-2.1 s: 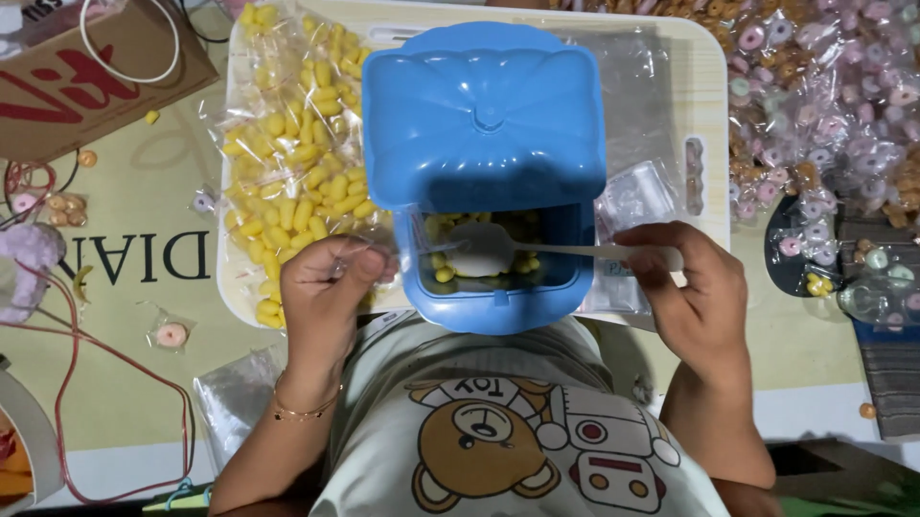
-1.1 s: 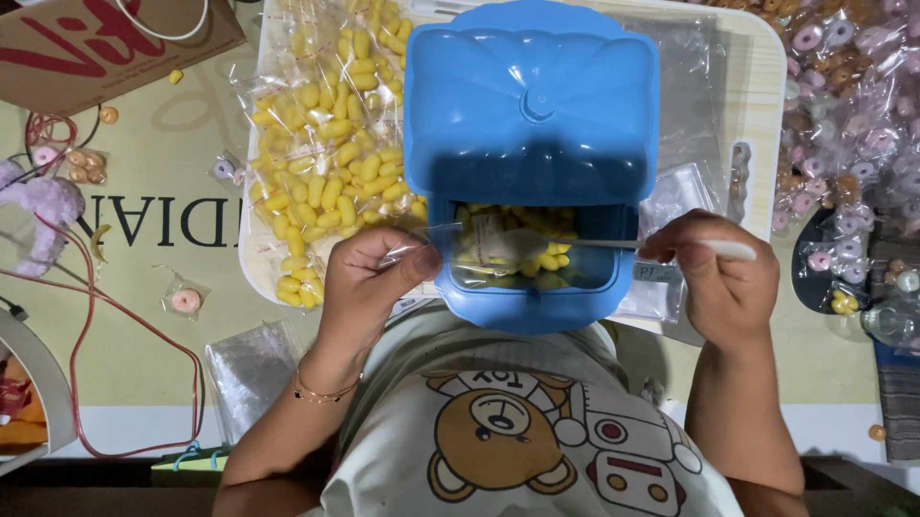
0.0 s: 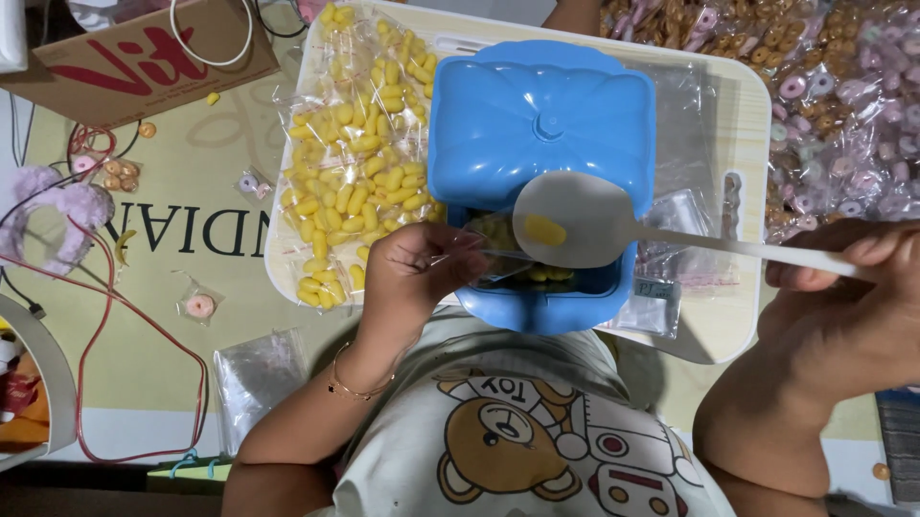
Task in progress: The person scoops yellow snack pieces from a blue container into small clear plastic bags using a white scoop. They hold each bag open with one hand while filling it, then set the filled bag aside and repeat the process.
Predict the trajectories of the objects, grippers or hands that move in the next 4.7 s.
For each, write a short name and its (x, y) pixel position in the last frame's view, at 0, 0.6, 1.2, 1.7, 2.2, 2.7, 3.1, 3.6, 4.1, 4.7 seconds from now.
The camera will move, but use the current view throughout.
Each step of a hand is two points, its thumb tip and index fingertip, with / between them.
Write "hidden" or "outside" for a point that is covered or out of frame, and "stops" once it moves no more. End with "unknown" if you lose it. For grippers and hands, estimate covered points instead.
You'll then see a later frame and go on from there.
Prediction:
white plastic spoon: (683, 240) (677, 260) (646, 262) (644, 259) (662, 274) (669, 267) (589, 275) (585, 296) (615, 271) (697, 261)
small clear plastic bag: (482, 250) (490, 245) (502, 228) (499, 237) (482, 235) (469, 233) (432, 232) (458, 267) (463, 270) (476, 239)
left hand: (483, 264)/(466, 252) (487, 251)/(493, 229) (490, 239)/(505, 216) (491, 245)/(512, 211) (499, 260)/(505, 230) (462, 243)/(465, 233) (401, 238)/(414, 203) (425, 263)/(440, 247) (430, 264)/(447, 244) (443, 247)/(458, 217)
right hand: (888, 237)/(858, 270) (861, 320)/(806, 309) (785, 396)/(749, 368) (805, 416)/(763, 369) (915, 392)/(830, 350) (891, 396)/(816, 341) (650, 316)/(639, 301) (632, 335)/(618, 321) (701, 249)/(681, 263) (883, 247)/(862, 281)

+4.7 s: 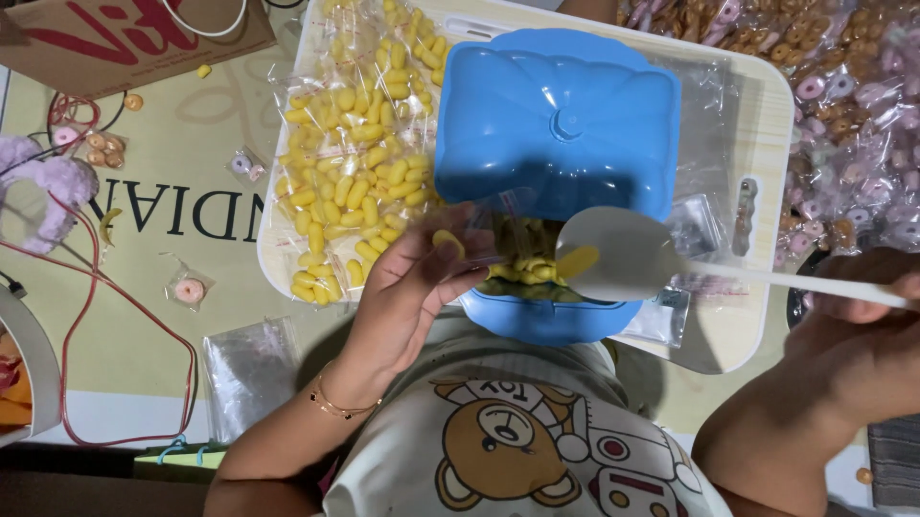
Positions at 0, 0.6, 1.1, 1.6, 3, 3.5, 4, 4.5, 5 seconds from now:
white plastic spoon: (712, 270) (704, 294) (697, 285) (658, 293) (638, 244) stops
small clear plastic bag: (482, 234) (502, 244) (505, 237) (444, 230) (687, 238) (687, 238) (687, 238) (687, 238) (827, 183)
left hand: (453, 250)/(467, 216) (473, 249)/(498, 216) (468, 249)/(495, 208) (403, 245)/(430, 217) unknown
right hand: (914, 270)/(890, 304) outside/(871, 378) outside/(861, 376) (777, 345)/(759, 325) unknown

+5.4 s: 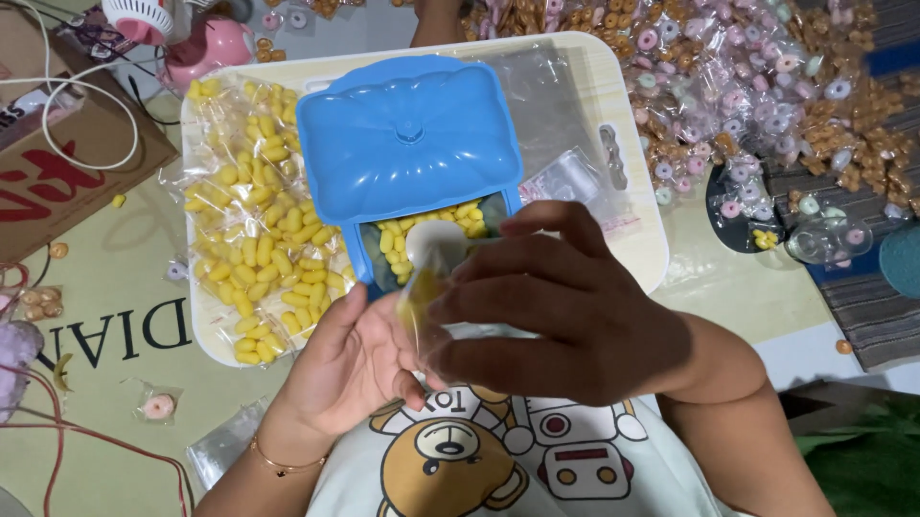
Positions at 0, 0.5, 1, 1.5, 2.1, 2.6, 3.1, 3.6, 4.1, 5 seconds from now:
white plastic spoon: (446, 241) (446, 241) (500, 247) (505, 258) (535, 213) (547, 210) (619, 162) (587, 165) (583, 189) (587, 226)
small clear plastic bag: (424, 306) (392, 308) (352, 276) (354, 288) (347, 279) (359, 280) (403, 240) (420, 239) (428, 244) (355, 267)
left hand: (361, 289)/(437, 315) (367, 333)/(376, 273) (326, 297)/(335, 252) (328, 302)/(341, 267) (327, 289)/(336, 257) (333, 289)/(339, 258) (377, 263)/(371, 223) (395, 255)/(397, 215) (399, 257)/(401, 220) (351, 287)/(318, 258)
right hand: (452, 354)/(443, 355) (627, 273)/(631, 211) (548, 253)/(540, 237) (536, 276)/(528, 266) (629, 164)/(594, 189) (649, 157)/(611, 186) (785, 100)/(732, 131) (766, 79)/(721, 118) (757, 113)/(719, 149) (742, 210)/(706, 213)

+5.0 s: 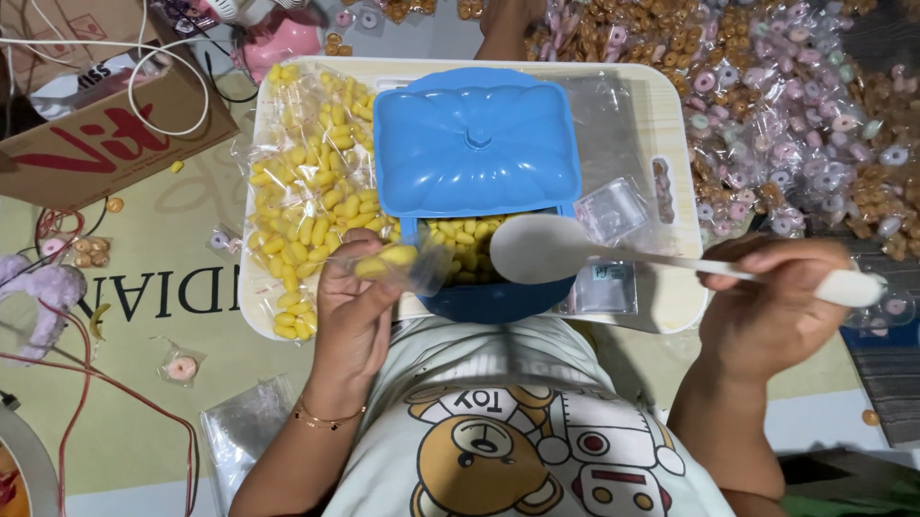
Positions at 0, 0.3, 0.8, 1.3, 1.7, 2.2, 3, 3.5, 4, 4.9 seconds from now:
white plastic spoon: (647, 258) (576, 250) (567, 254) (564, 253) (560, 254) (565, 238) (638, 209) (623, 252) (615, 265) (608, 274)
small clear plastic bag: (402, 264) (380, 263) (416, 279) (397, 241) (371, 238) (399, 244) (422, 245) (437, 246) (432, 254) (427, 260)
left hand: (398, 283)/(372, 250) (388, 272)/(368, 241) (312, 264)/(376, 234) (361, 252)/(362, 195) (346, 257)/(362, 213) (376, 274)/(371, 224) (402, 258)/(387, 225) (416, 262)/(405, 218) (420, 265)/(415, 229) (417, 267)/(416, 228)
right hand: (809, 267)/(767, 264) (640, 243)/(629, 264) (603, 274)/(596, 272) (605, 271)/(595, 269) (607, 261)/(590, 267) (638, 208)/(621, 226) (809, 190)/(787, 211) (793, 315)/(727, 294) (796, 314)/(717, 299) (777, 338)/(721, 305)

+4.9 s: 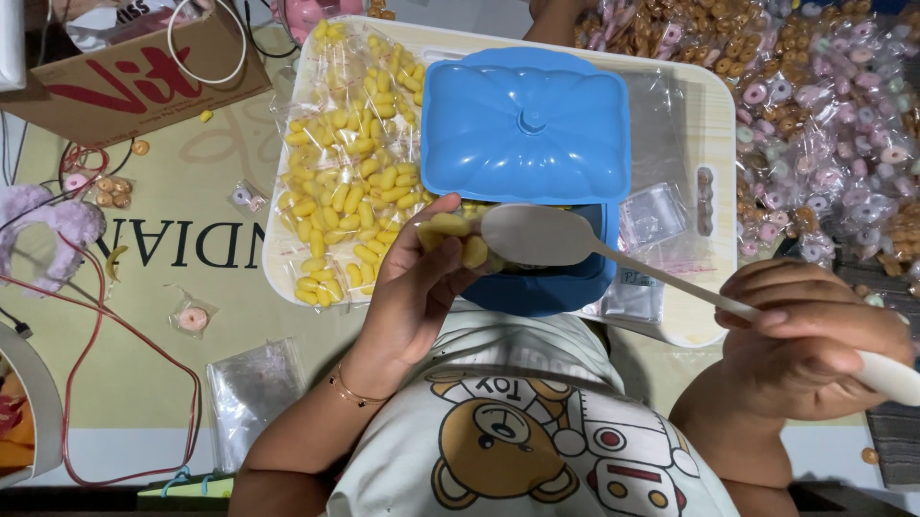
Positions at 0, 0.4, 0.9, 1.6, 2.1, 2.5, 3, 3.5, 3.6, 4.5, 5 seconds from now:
white plastic spoon: (654, 273) (718, 276) (591, 263) (604, 261) (574, 253) (575, 250) (593, 240) (618, 257) (634, 257) (678, 237) (665, 269)
small clear plastic bag: (463, 237) (462, 238) (440, 244) (399, 234) (399, 234) (409, 237) (414, 237) (416, 233) (420, 229) (503, 217) (486, 228)
left hand: (453, 242)/(454, 203) (421, 232)/(438, 208) (404, 248)/(419, 207) (375, 237)/(381, 213) (381, 234)/(389, 212) (390, 236)/(398, 212) (392, 237)/(402, 213) (401, 234)/(406, 211) (406, 234)/(408, 209) (485, 234)/(480, 190) (490, 245)/(482, 204)
right hand: (837, 359)/(772, 318) (919, 395)/(861, 351) (636, 307)/(626, 290) (661, 317)/(647, 296) (634, 278)/(617, 271) (642, 261)/(621, 261) (682, 221)/(664, 234) (709, 232)/(696, 254) (727, 235)/(723, 249) (794, 327)/(753, 309) (820, 348)/(757, 329)

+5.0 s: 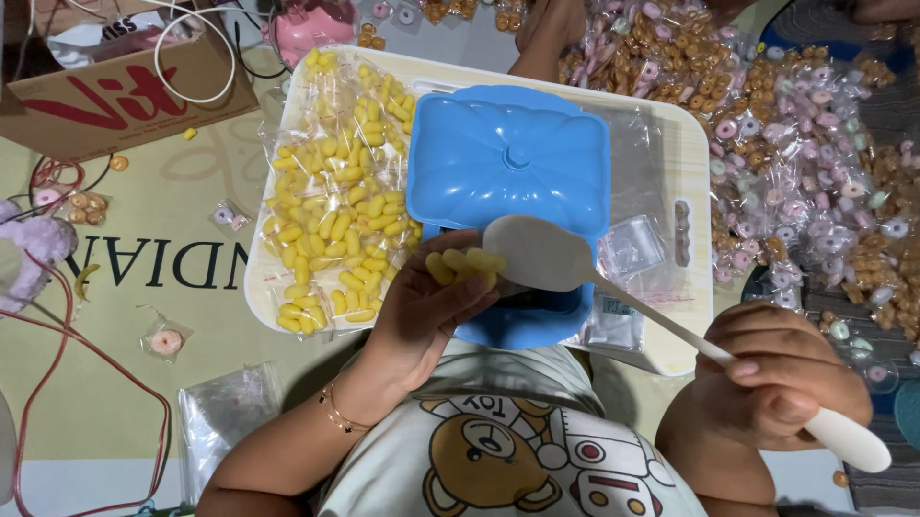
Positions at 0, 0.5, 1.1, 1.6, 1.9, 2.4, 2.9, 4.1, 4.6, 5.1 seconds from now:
white plastic spoon: (647, 310) (661, 315) (643, 317) (646, 318) (652, 325) (590, 304) (601, 282) hidden hidden hidden
small clear plastic bag: (474, 264) (462, 266) (457, 268) (447, 270) (389, 260) (391, 258) (389, 256) (262, 240) (151, 260) (273, 235)
left hand: (479, 282)/(471, 240) (469, 284)/(455, 243) (462, 283)/(464, 249) (452, 278)/(452, 254) (381, 279)/(379, 240) (391, 287)/(377, 240) (390, 280)/(380, 232) (264, 257)/(252, 215) (169, 283)/(150, 247) (291, 256)/(263, 216)
right hand: (793, 394)/(734, 370) (824, 412)/(758, 378) (811, 420)/(741, 384) (810, 418)/(742, 380) (778, 403)/(741, 362) (650, 333)/(630, 318) (694, 275)/(666, 283) unknown

